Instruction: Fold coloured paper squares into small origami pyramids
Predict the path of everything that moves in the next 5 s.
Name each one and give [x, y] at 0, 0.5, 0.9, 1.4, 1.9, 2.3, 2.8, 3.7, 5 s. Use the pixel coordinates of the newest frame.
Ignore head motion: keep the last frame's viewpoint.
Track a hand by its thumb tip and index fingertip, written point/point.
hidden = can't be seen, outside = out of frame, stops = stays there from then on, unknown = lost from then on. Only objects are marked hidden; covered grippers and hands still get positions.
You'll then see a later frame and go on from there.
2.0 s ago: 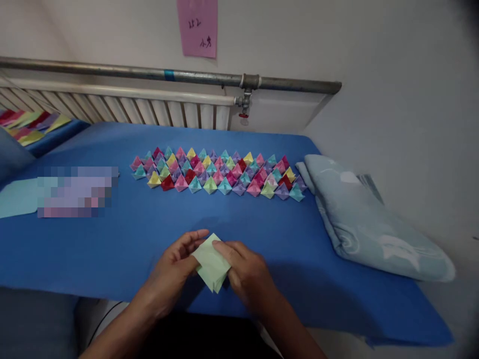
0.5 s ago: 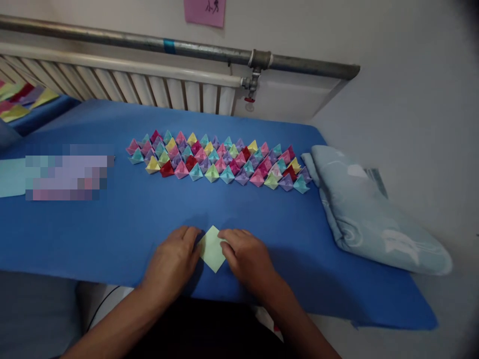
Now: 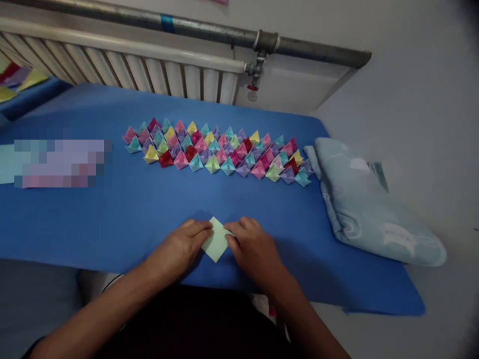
left hand: [204, 237]/[217, 233] [203, 251]/[218, 235] [205, 249]/[218, 236] [200, 236]/[202, 238] [200, 233]/[199, 237] [199, 234]/[213, 229] [189, 249]/[207, 239] [203, 243]/[210, 236] [199, 233]/[199, 236]
right hand: [230, 235]/[222, 229] [226, 251]/[218, 239] [226, 245]/[218, 238] [228, 233]/[226, 238] [228, 231]/[229, 238] [227, 231]/[230, 233] [235, 231]/[233, 226] [219, 247]/[211, 239] [216, 233]/[214, 237]

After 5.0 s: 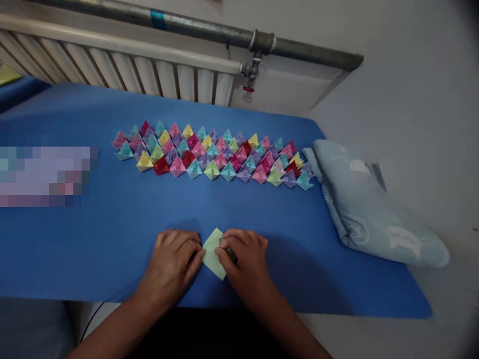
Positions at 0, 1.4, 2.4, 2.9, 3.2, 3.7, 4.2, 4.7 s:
light green origami paper: [216, 253] [220, 255] [220, 236] [227, 234] [222, 249] [218, 261] [217, 250] [217, 249]
left hand: [202, 248]/[202, 252] [207, 262]/[220, 254] [212, 234]/[205, 233] [216, 242]/[212, 237] [208, 245]/[216, 247] [205, 270]/[213, 260] [203, 260]/[206, 258] [204, 250]/[201, 256]
right hand: [220, 246]/[219, 251] [223, 242]/[217, 231] [252, 244]/[251, 229] [226, 244]/[218, 239] [233, 246]/[226, 245] [234, 265]/[224, 258] [233, 253]/[230, 256] [233, 249]/[234, 256]

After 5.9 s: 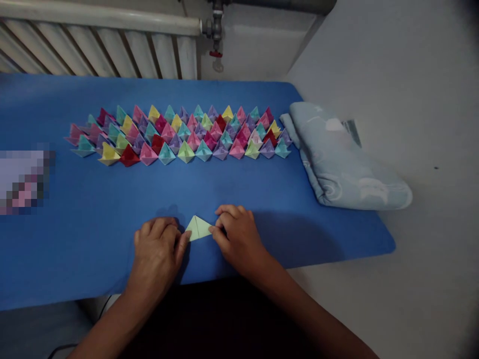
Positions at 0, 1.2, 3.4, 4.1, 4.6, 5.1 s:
light green origami paper: [198, 229] [199, 224] hidden [195, 210] [195, 219] [188, 228]
left hand: [188, 229]/[181, 237] [183, 247]/[197, 234] unknown
right hand: [213, 225]/[215, 230] [192, 256]/[188, 228] [237, 241]/[232, 227] [198, 215]/[196, 208] [211, 215]/[196, 212] [208, 229]/[199, 213]

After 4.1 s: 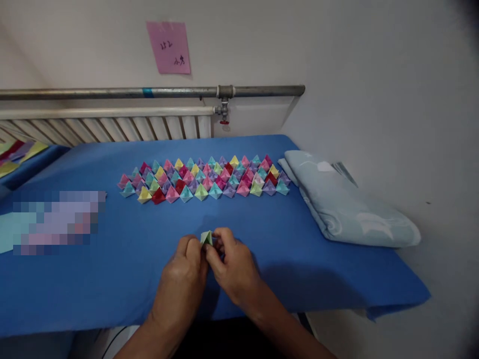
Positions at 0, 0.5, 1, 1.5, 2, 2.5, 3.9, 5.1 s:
light green origami paper: [207, 240] [208, 247] [202, 255] [207, 266] [207, 271] [200, 277] [201, 272] [202, 272]
left hand: [200, 248]/[203, 256] [199, 248]/[202, 244] [200, 255]/[192, 234] [202, 258]/[205, 262] [211, 271]/[209, 274] [205, 277]/[200, 267] [194, 285]/[199, 274] [192, 272]/[195, 271]
right hand: [210, 245]/[208, 239] [220, 244]/[209, 241] [218, 256]/[211, 242] [207, 255]/[211, 263] [206, 255]/[208, 260] [201, 259]/[203, 265] [209, 280]/[203, 276] [213, 271]/[210, 275]

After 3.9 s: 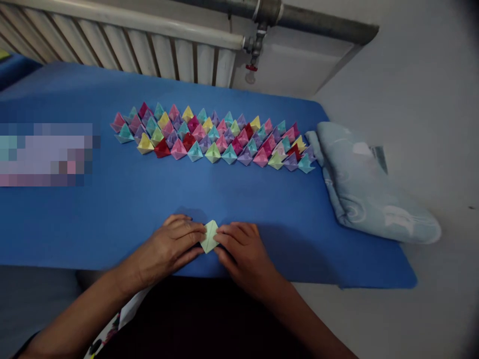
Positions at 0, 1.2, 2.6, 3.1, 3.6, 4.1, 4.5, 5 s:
light green origami paper: [210, 236] [210, 236] [210, 236] [211, 236] [209, 241] [219, 220] [215, 230] [217, 237]
left hand: [202, 247]/[207, 238] [200, 235]/[203, 234] [200, 228]/[200, 225] [190, 240]/[206, 235] [206, 230]/[215, 229] [218, 217]/[206, 222] [211, 228]/[218, 229] [207, 243]/[217, 239]
right hand: [217, 245]/[211, 240] [222, 237]/[219, 240] [225, 234]/[221, 238] [228, 235]/[226, 239] [234, 232]/[234, 232] [221, 231]/[222, 227] [228, 231]/[220, 231] [226, 240]/[218, 237]

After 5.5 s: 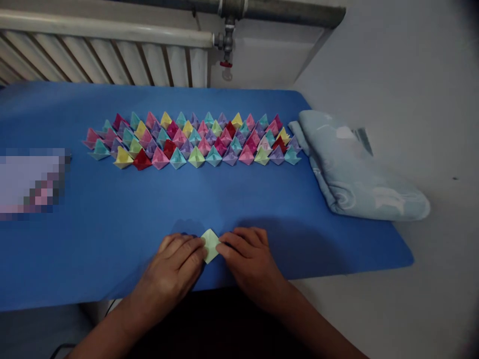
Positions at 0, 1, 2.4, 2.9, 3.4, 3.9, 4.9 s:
left hand: [200, 257]/[210, 251] [203, 251]/[215, 242] [204, 237]/[202, 242] [205, 238]/[202, 243] [204, 236]/[201, 243] [204, 238]/[208, 237] [211, 267]/[220, 245]
right hand: [227, 249]/[215, 250] [227, 246]/[222, 248] [221, 238]/[221, 243] [220, 239]/[217, 238] [220, 239]/[218, 240] [220, 239]/[217, 239] [226, 259]/[216, 242]

